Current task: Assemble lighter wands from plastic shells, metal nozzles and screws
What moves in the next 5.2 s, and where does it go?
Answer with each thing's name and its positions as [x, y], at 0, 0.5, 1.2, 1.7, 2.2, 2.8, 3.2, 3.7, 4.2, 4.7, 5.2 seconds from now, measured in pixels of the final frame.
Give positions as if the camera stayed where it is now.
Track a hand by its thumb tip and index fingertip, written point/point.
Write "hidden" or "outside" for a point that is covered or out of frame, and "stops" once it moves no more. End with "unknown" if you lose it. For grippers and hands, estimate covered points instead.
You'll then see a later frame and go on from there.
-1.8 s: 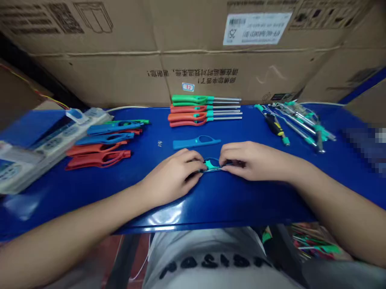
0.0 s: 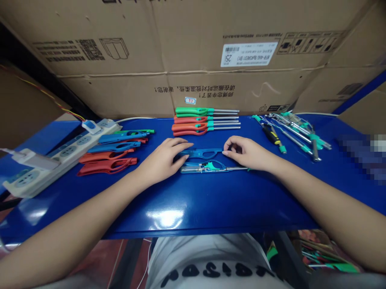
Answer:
blue plastic shell half: [202, 153] [199, 154] [202, 152] [202, 164] [203, 168] [203, 168] [204, 163] [204, 156] [203, 161] [202, 162] [202, 164]
blue lighter body with metal nozzle: [208, 168] [208, 168] [208, 168] [208, 168] [207, 171] [208, 171] [208, 165] [208, 159] [208, 162] stops
left hand: [188, 156]/[194, 146] [180, 160]/[192, 150] [188, 155]/[194, 151] [193, 172]/[197, 163] [191, 177]/[195, 166] [191, 176]/[197, 166] [195, 169]/[199, 160] [193, 164]/[195, 156] [199, 168]/[195, 166] [199, 169]/[202, 158] [203, 172]/[204, 162]
right hand: [223, 153]/[225, 153] [221, 155]/[215, 151] [221, 153]/[219, 154] [218, 170]/[213, 158] [217, 177]/[210, 163] [217, 177]/[209, 163] [219, 167]/[213, 162] [223, 160]/[220, 156] [218, 163]/[217, 160] [218, 170]/[213, 160] [218, 165]/[217, 164]

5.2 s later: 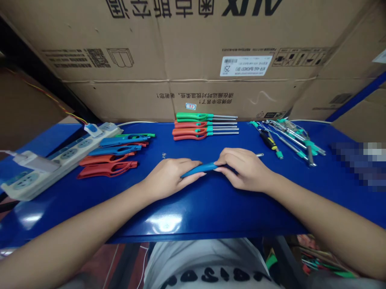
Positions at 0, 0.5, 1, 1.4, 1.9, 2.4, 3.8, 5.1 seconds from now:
blue plastic shell half: [202, 168] [203, 163] [198, 156] [200, 163] [200, 165] [198, 166] [198, 166] [207, 170]
blue lighter body with metal nozzle: [207, 168] [208, 164] [205, 153] [206, 162] [206, 164] [205, 165] [205, 166] [217, 169]
left hand: [202, 176]/[204, 166] [200, 173]/[203, 161] [192, 164]/[194, 155] [193, 168]/[200, 156] [196, 170]/[202, 159] [195, 171]/[201, 162] [203, 175]/[201, 176] [190, 177]/[195, 169]
right hand: [218, 169]/[216, 168] [220, 164]/[219, 163] [232, 150]/[231, 145] [223, 160]/[223, 162] [221, 165]/[220, 160] [219, 165]/[219, 162] [220, 167]/[216, 166] [268, 139]/[273, 139]

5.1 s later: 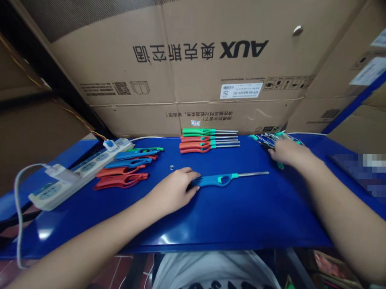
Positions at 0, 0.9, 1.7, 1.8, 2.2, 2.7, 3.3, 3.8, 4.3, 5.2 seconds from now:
blue lighter body with metal nozzle: [222, 180] [215, 182] [221, 180] stops
black and yellow screwdriver: [270, 149] [180, 156] [223, 145] [224, 145] [225, 146] [229, 146] [226, 149] [229, 146] [225, 151] [226, 149]
small silver screw: hidden [168, 169] [193, 155] [193, 155] [195, 159] [194, 161] [196, 163] stops
left hand: [197, 187]/[201, 179] [213, 204]/[213, 201] [197, 158]/[202, 160] [195, 155]/[199, 159] [197, 158]/[198, 160] [196, 160]/[197, 160] [196, 160]/[197, 159] [199, 165]/[198, 158] [194, 162]/[198, 158] [197, 165]/[201, 160]
right hand: [268, 151]/[273, 151] [191, 152]/[189, 151] [236, 137]/[234, 139] [235, 136]/[234, 139] [234, 136]/[233, 140] [238, 136]/[237, 140] [235, 137]/[234, 141] [239, 136]/[237, 139] [234, 140]/[233, 143] [237, 138]/[234, 141]

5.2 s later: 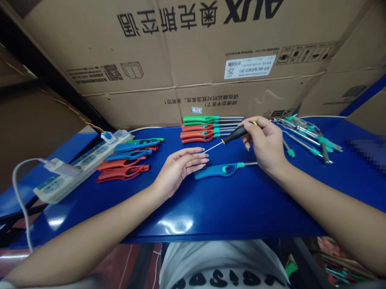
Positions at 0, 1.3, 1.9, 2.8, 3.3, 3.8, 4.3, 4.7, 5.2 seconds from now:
black and yellow screwdriver: [233, 135] [236, 135] [251, 127] [247, 133] [248, 132] [246, 134] [242, 136] [237, 142] [238, 139]
small silver screw: [202, 153] [203, 156] [210, 168] [212, 170] [212, 171] [212, 172] [213, 173] [218, 179] [217, 173]
left hand: [200, 155]/[204, 149] [207, 156]/[207, 160] [211, 171]/[212, 172] [212, 174]/[212, 175] [212, 173]/[212, 175] [214, 176]/[214, 173] [214, 175]/[214, 176] [219, 184]/[218, 182] [206, 185]/[209, 172]
right hand: [244, 123]/[241, 126] [245, 121]/[244, 127] [266, 107]/[257, 116] [267, 110]/[253, 120] [266, 110]/[254, 120] [261, 113]/[250, 123] [241, 140]/[235, 118] [226, 157]/[232, 123] [227, 153]/[239, 115]

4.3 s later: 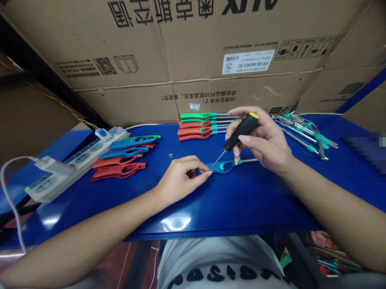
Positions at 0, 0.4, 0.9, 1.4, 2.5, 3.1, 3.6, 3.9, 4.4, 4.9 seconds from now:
blue plastic shell half: [216, 167] [216, 167] [215, 171] [219, 176] [218, 177] stops
blue lighter body with metal nozzle: [223, 167] [225, 166] [227, 169] [228, 175] [225, 178] [227, 177] [226, 178] [226, 178] [224, 178] [220, 180]
black and yellow screwdriver: [239, 133] [234, 139] [235, 136] [228, 145] [222, 148] [226, 145] [225, 147] [225, 147] [221, 149] [210, 144]
small silver screw: [210, 170] [215, 177] [213, 170] [212, 177] hidden hidden hidden hidden hidden hidden
left hand: [211, 173]/[211, 174] [216, 181]/[215, 180] [203, 183]/[206, 170] [218, 189]/[218, 172] stops
right hand: [238, 137]/[233, 114] [223, 155]/[229, 119] [224, 150]/[236, 111] [218, 158]/[225, 125] [215, 165]/[215, 128] [219, 161]/[220, 125] [218, 163]/[219, 128] [218, 164]/[219, 128] [216, 165]/[211, 131] [208, 158]/[197, 122]

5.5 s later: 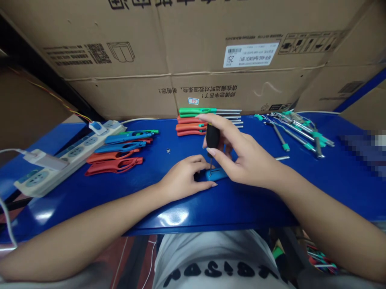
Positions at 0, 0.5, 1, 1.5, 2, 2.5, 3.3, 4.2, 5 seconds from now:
black and yellow screwdriver: [212, 139] [214, 141] [226, 146] [219, 141] [218, 144] [223, 144] [226, 143] [220, 144] [219, 145]
right hand: [212, 153]/[199, 116] [208, 154]/[200, 120] [209, 157]/[206, 130] [223, 138]/[204, 114] [221, 140]/[205, 121] [212, 150]/[205, 131] [214, 146]/[209, 130] [221, 140]/[207, 122] [226, 142]/[205, 130]

